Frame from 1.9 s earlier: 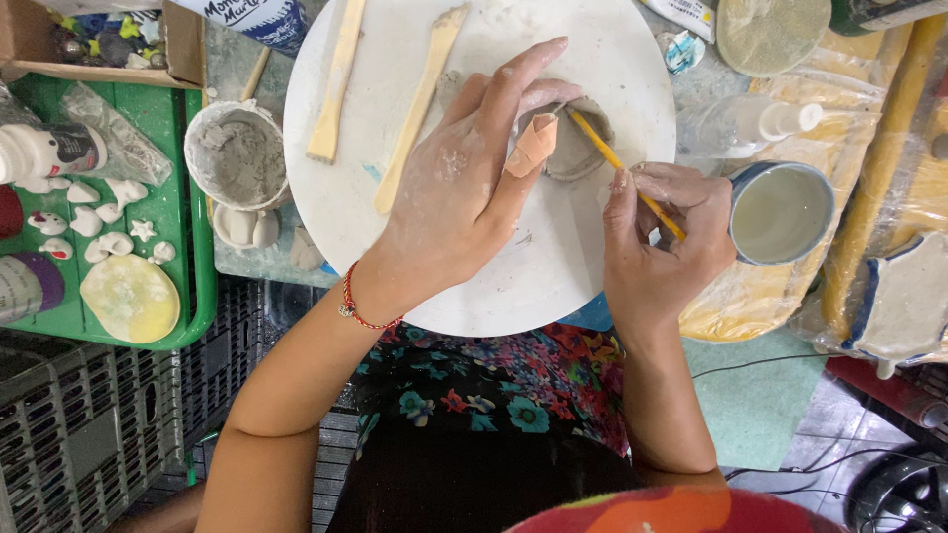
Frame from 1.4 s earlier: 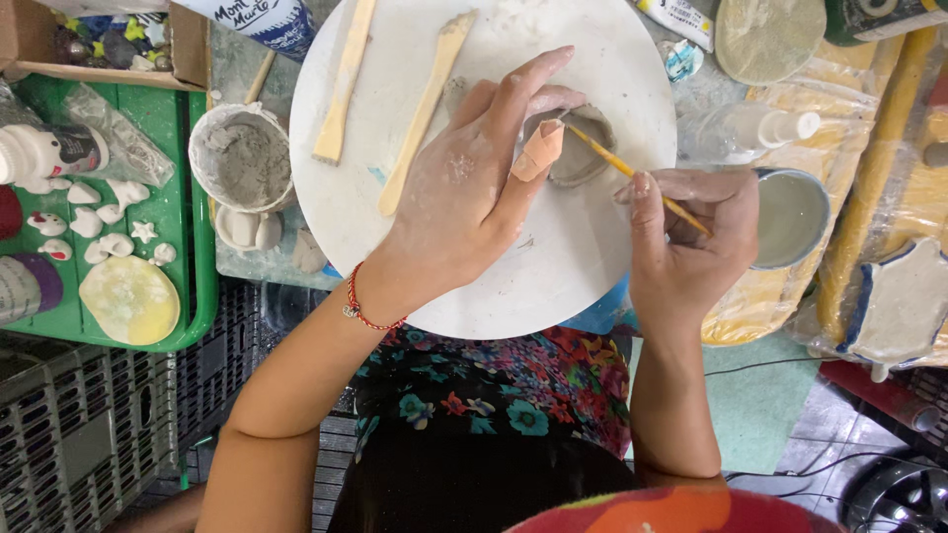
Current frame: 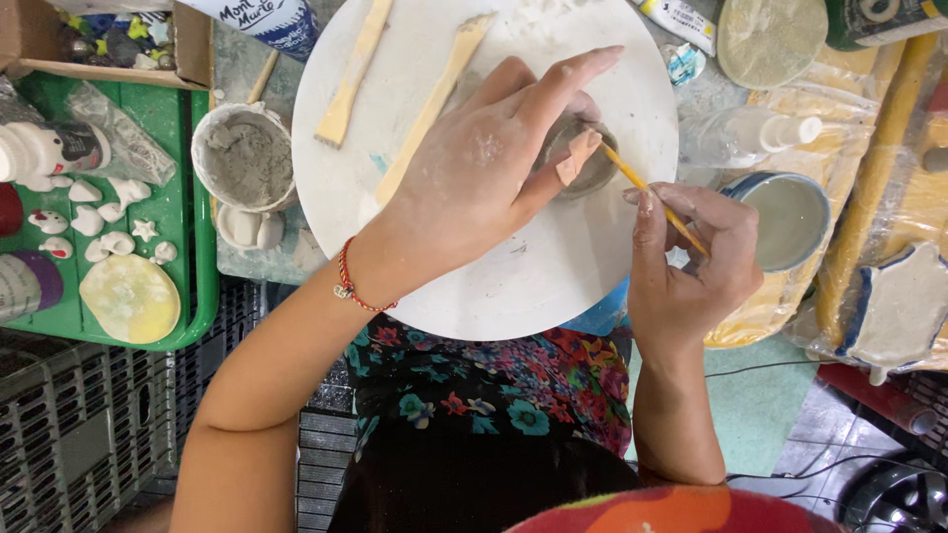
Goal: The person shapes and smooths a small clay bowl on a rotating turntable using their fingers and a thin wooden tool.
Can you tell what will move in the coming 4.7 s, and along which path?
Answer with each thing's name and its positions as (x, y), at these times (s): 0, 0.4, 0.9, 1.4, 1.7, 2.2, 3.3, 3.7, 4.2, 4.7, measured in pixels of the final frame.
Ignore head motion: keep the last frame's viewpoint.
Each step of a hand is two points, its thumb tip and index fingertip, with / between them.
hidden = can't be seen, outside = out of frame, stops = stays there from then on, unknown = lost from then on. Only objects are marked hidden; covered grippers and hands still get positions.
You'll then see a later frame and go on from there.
thin yellow brush: (649, 194) (644, 215) (656, 232) (622, 126) (612, 124) (606, 121) (601, 117) (597, 123) (601, 122) (607, 120)
small gray clay bowl: (579, 155) (580, 165) (576, 146) (543, 97) (546, 94) (546, 91) stops
left hand: (588, 151)/(609, 60) (601, 124)/(642, 55) (589, 112)/(608, 54) (522, 69)/outside (538, 62)/outside (551, 53)/(552, 38) (565, 39)/(556, 27) (565, 41)/(562, 22) stops
right hand: (651, 194)/(675, 200) (653, 222)/(681, 232) (663, 234)/(695, 246) (628, 138)/(644, 128) (615, 128)/(628, 132) (606, 130)/(623, 133) (596, 127)/(616, 137) (594, 131)/(615, 143) (600, 130)/(621, 138) (608, 128)/(626, 137)

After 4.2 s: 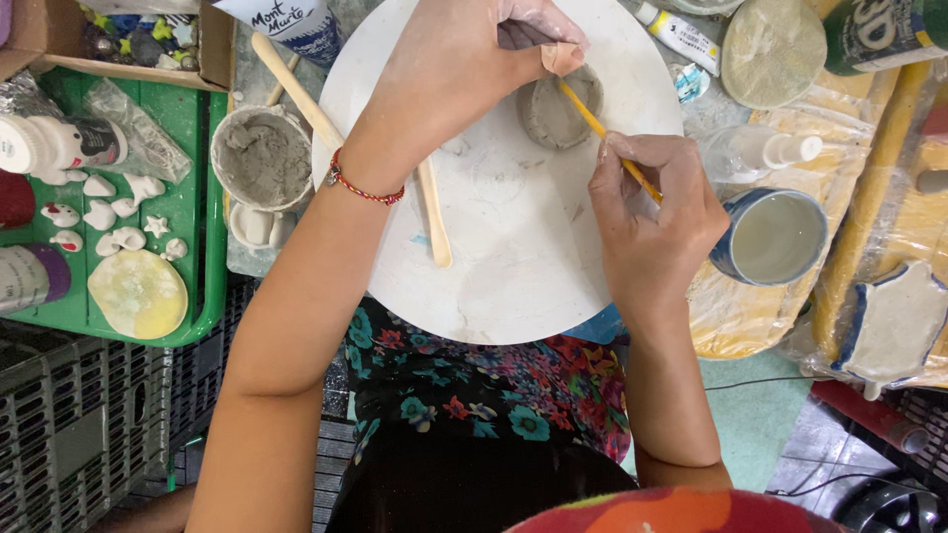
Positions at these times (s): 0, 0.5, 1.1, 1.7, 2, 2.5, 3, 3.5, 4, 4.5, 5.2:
thin yellow brush: (607, 139) (613, 138) (619, 143) (621, 143) (622, 143) (630, 138) (655, 167) (655, 167) (594, 111) (576, 91) (559, 98)
small gray clay bowl: (560, 107) (561, 105) (560, 104) (560, 104) (559, 104) (559, 103) (561, 105) (521, 84) (491, 85) stops
left hand: (581, 63)/(575, 39) (580, 63)/(573, 44) (579, 61)/(573, 43) (575, 61)/(570, 44) (576, 61)/(571, 47) (579, 62)/(574, 43) (582, 64)/(577, 61) (519, 27)/(524, 11) (494, 35)/(491, 24) (503, 24)/(499, 31) (497, 7)/(491, 5)
right hand: (606, 147)/(626, 155) (613, 145)/(630, 154) (619, 149)/(633, 158) (618, 150)/(635, 159) (620, 147)/(638, 159) (627, 147)/(644, 159) (664, 179)/(676, 187) (677, 191)/(678, 187) (600, 119)/(615, 113) (578, 97)/(591, 105) (557, 108)/(572, 114)

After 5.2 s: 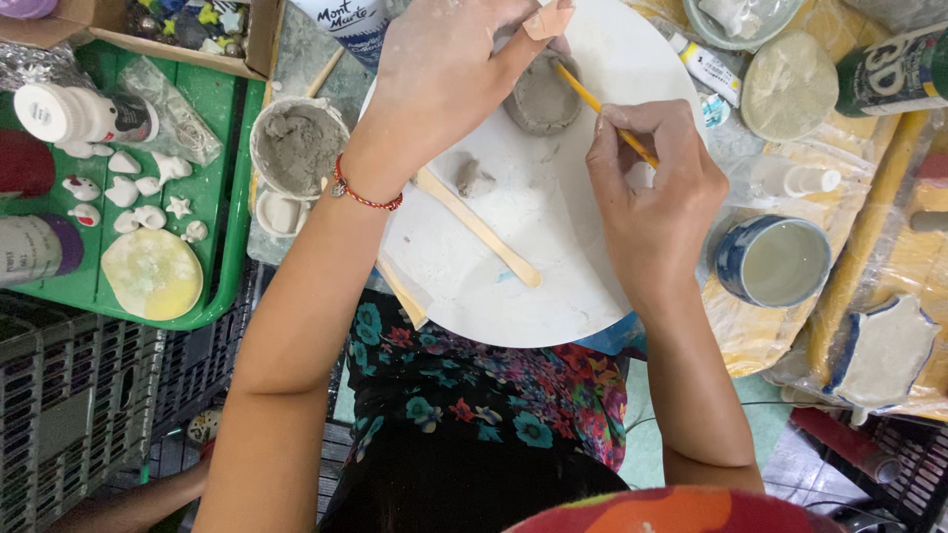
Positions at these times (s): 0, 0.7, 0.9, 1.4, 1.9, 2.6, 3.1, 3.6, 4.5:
thin yellow brush: (606, 114) (603, 117) (609, 115) (598, 130) (615, 159) (530, 242) (520, 252) (584, 289) (761, 297)
small gray clay bowl: (544, 93) (540, 94) (541, 95) (538, 94) (524, 92) (522, 93) (522, 93) (505, 96) (487, 96)
flat wooden modeling tool: (474, 225) (474, 225) (474, 225) (474, 225) (474, 225) (474, 225) (480, 273) (539, 287) (681, 301)
flat wooden modeling tool: (393, 278) (393, 278) (393, 278) (393, 278) (393, 278) (393, 278) (467, 283) (542, 302) (672, 306)
left hand: (559, 23)/(547, 20) (557, 15)/(549, 16) (555, 19)/(544, 19) (555, 25)/(536, 19) outside outside outside (506, 2)/outside (510, 170)/(499, 33)
right hand: (602, 123)/(618, 130) (604, 128)/(619, 132) (607, 125)/(622, 132) (598, 140)/(613, 144) (621, 162)/(633, 173) (427, 314)/(529, 237) (493, 305)/(531, 285) (576, 326)/(605, 306) (686, 319)/(718, 333)

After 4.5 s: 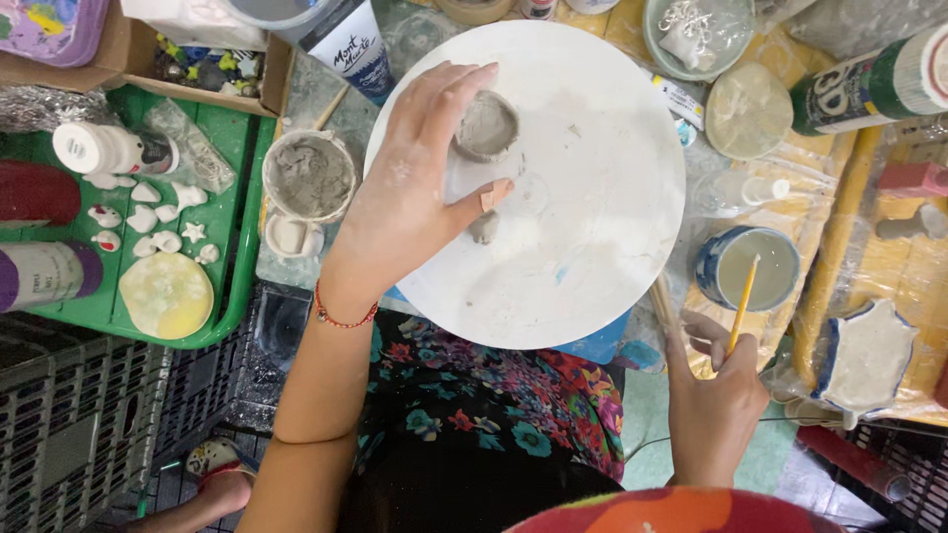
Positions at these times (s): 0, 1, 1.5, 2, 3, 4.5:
thin yellow brush: (744, 303) (770, 302) (559, 205) (531, 187) (537, 195) (525, 202)
small gray clay bowl: (483, 126) (475, 138) (470, 152) (472, 150) (475, 155) (473, 161)
flat wooden modeling tool: (667, 306) (659, 336) (659, 336) hidden hidden hidden
flat wooden modeling tool: (659, 311) (653, 342) (653, 342) hidden hidden hidden
left hand: (505, 188)/(492, 72) (444, 129)/(461, 71) (459, 137)/(460, 88) (451, 130)/(459, 94) (456, 131)/(461, 100) (441, 138)/(451, 107)
right hand: (676, 327)/(707, 340) (791, 325)/(795, 331) (598, 218)/(588, 205) (551, 194)/(552, 183) (556, 202)/(559, 189) (544, 208)/(545, 201)

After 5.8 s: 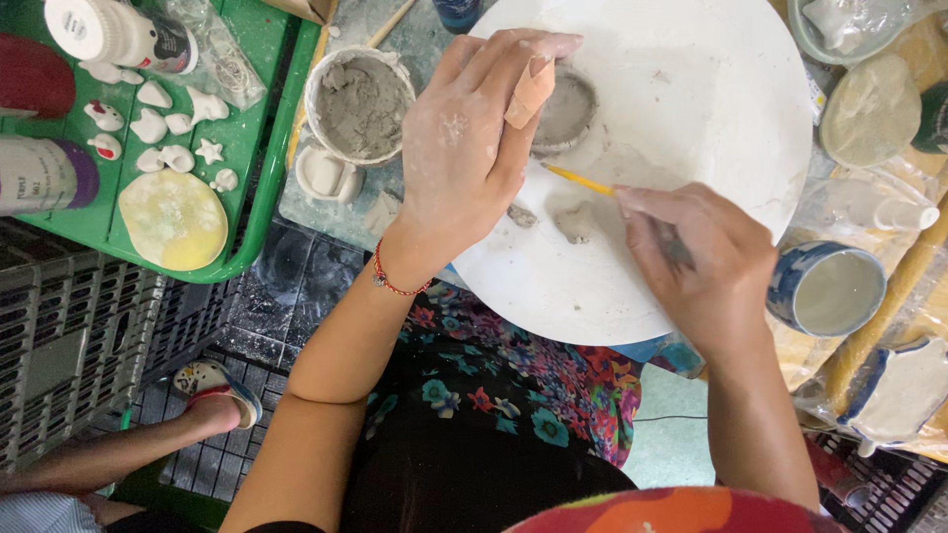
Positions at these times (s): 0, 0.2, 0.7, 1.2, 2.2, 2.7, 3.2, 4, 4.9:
thin yellow brush: (600, 188) (581, 185) (603, 191) (652, 197) (572, 202) (578, 212) (582, 193) (599, 203) (637, 195)
small gray clay bowl: (557, 111) (556, 115) (557, 111) (556, 114) (532, 148) stops
left hand: (537, 84)/(558, 55) (535, 90)/(557, 56) (531, 90)/(559, 50) (522, 92)/(557, 52) (533, 105)/(564, 84) stops
right hand: (627, 204)/(632, 194) (599, 210)/(601, 192) (610, 214)/(620, 199) (658, 213)/(670, 200) (598, 221)/(600, 202) (613, 228)/(608, 206) (616, 205)/(615, 189) (626, 219)/(625, 205) (656, 204)/(662, 193)

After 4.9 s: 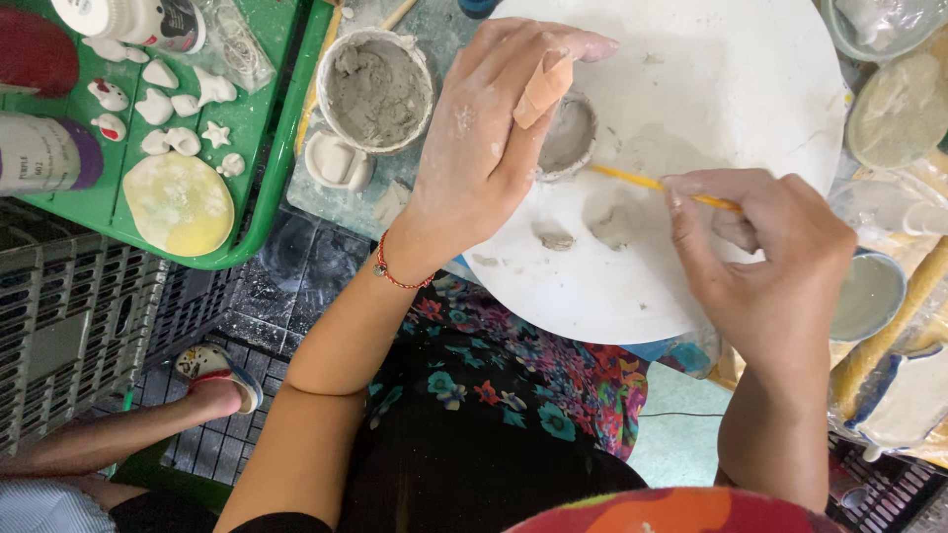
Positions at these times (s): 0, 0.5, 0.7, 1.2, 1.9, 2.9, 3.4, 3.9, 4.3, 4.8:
thin yellow brush: (662, 187) (584, 218) (586, 223) (662, 212) (657, 183) (686, 157) (669, 150) (648, 165) (671, 170) (696, 169)
small gray clay bowl: (558, 135) (560, 137) (561, 132) (563, 133) (570, 114) stops
left hand: (562, 84)/(594, 61) (560, 79)/(595, 62) (557, 78)/(597, 56) (553, 77)/(591, 60) (570, 34)/(605, 17) (567, 42)/outside (558, 48)/outside (567, 48)/(604, 21) (567, 48)/(603, 26) (581, 101)/(612, 30)
right hand: (681, 197)/(689, 185) (594, 236)/(600, 225) (597, 247)/(601, 234) (661, 228)/(671, 223) (670, 196)/(679, 184) (705, 163)/(713, 147) (688, 151)/(697, 138) (670, 168)/(676, 155) (688, 173)/(695, 161) (727, 159)/(718, 162)

